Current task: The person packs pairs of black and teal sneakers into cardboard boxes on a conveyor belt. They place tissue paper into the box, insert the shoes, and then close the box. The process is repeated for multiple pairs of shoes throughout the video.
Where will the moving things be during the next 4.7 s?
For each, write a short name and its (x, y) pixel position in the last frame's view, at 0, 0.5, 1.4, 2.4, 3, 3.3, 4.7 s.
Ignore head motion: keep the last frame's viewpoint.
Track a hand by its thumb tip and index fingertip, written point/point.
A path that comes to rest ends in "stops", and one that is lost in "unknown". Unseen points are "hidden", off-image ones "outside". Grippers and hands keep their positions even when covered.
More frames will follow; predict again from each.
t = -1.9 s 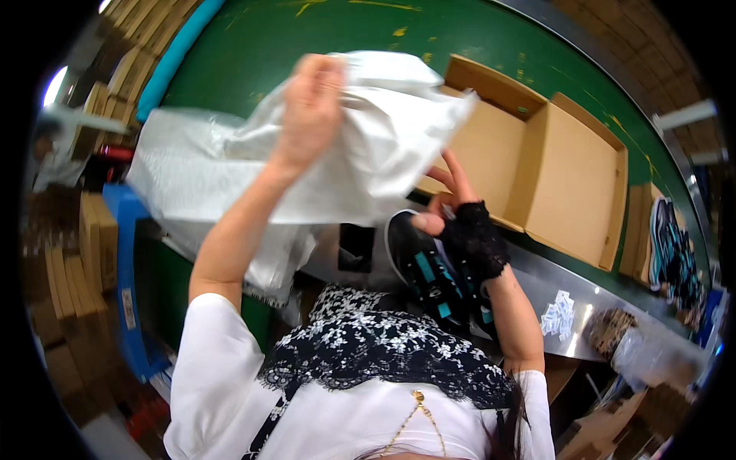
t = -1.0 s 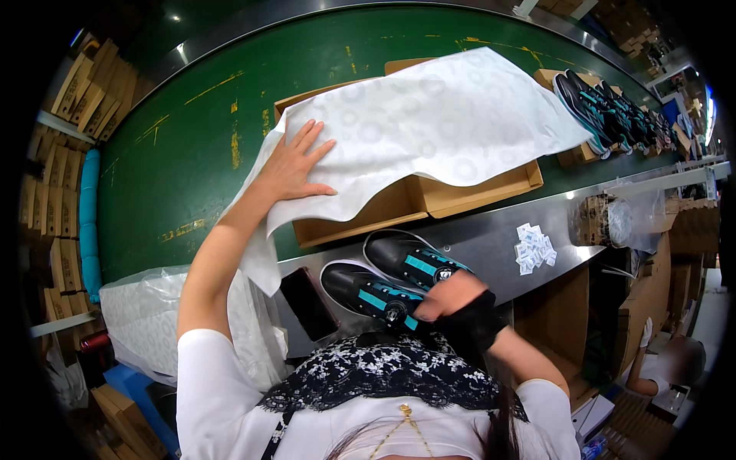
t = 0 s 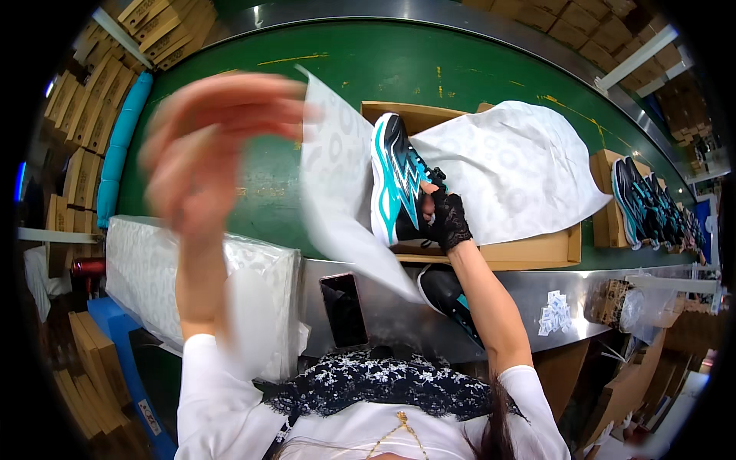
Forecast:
white patterned tissue sheet: (449, 178) (468, 175) (436, 185) (458, 197) (458, 197) hidden hidden
black and teal sneaker: (399, 178) (374, 118) hidden hidden hidden hidden hidden
black and teal sneaker: (451, 299) (451, 299) (451, 299) (400, 170) (454, 184) hidden hidden
brown cardboard shoebox: (471, 201) (471, 201) (444, 193) (437, 196) (464, 179) (420, 188) hidden
left hand: (192, 140)/(260, 81) (338, 135)/(321, 109) (403, 214)/(398, 174) (390, 206)/(364, 175) (358, 178)/(368, 173) (366, 196)/(355, 191) (405, 324)/(417, 299)
right hand: (422, 184)/(429, 198) (406, 189)/(402, 192) (482, 262)/(492, 252) (506, 295)/(516, 280) (487, 264)/(491, 249) (470, 267)/(455, 239) (382, 350)/(380, 328)

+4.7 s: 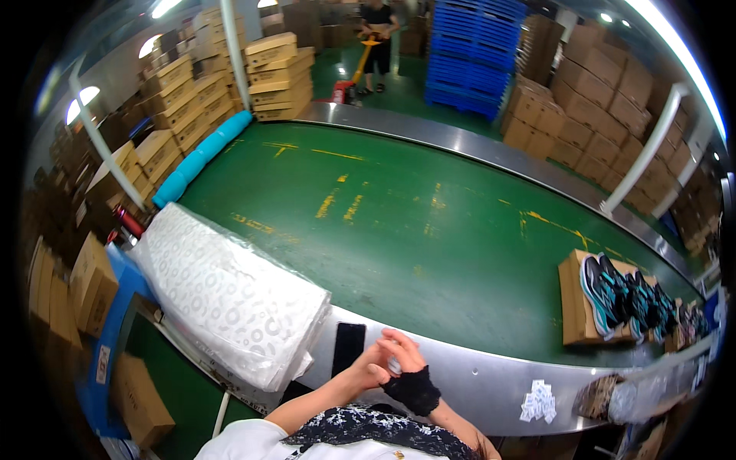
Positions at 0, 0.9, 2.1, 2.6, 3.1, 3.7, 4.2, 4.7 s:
brown cardboard shoebox: (583, 301) (583, 301) (583, 301) (587, 301) (579, 280) (523, 282) (499, 282) (501, 284)
black and teal sneaker: (600, 296) (600, 296) (458, 397) stops
black and teal sneaker: (620, 292) (620, 292) (495, 361) stops
small white desiccant packet: (393, 366) (412, 365) hidden hidden hidden (437, 299) (437, 299) hidden
white patterned tissue sheet: hidden hidden hidden hidden hidden hidden (239, 297) (347, 236)
left hand: (398, 355)/(412, 343) (456, 348)/(462, 354) (480, 337)/(465, 340) (544, 321)/(534, 326) (529, 289)/(529, 279) (406, 292)/(402, 284) (258, 316)/(248, 313) (325, 219)/(332, 224)
right hand: (376, 364)/(382, 342) (572, 341)/(581, 324) (490, 397)/(494, 385) (552, 320)/(554, 311) (578, 309)/(587, 291) (542, 319)/(552, 307) (441, 333)/(449, 317) (408, 341)/(420, 296)

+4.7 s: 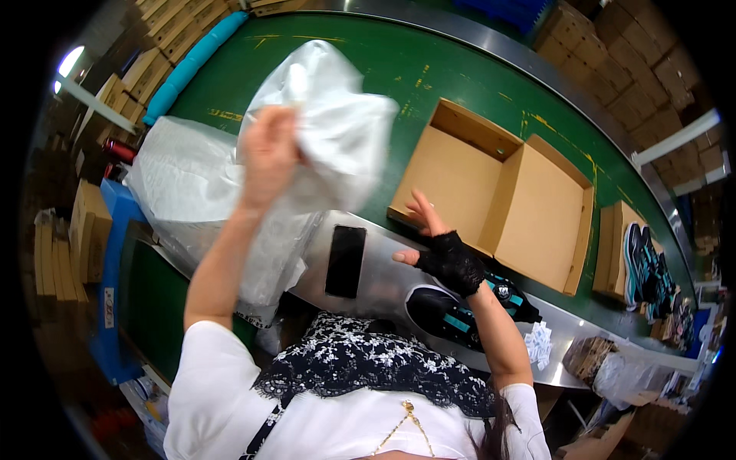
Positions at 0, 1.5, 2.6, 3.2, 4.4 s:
brown cardboard shoebox: (497, 195) (497, 195) (497, 195) (497, 195) (513, 215)
black and teal sneaker: (449, 316) (439, 279) hidden hidden hidden
black and teal sneaker: (500, 299) (500, 299) (500, 299) (490, 303) (502, 206)
white patterned tissue sheet: (322, 132) (485, 183) (501, 204) (496, 204) (528, 210)
left hand: (293, 115)/(304, 119) (406, 165)/(400, 119) (380, 180)/(380, 151) (465, 223)/(470, 196) (488, 217)/(481, 218)
right hand: (397, 253)/(413, 201) (485, 332)/(495, 321) (450, 198)/(446, 201) (503, 321)/(534, 308) (504, 276)/(514, 270)

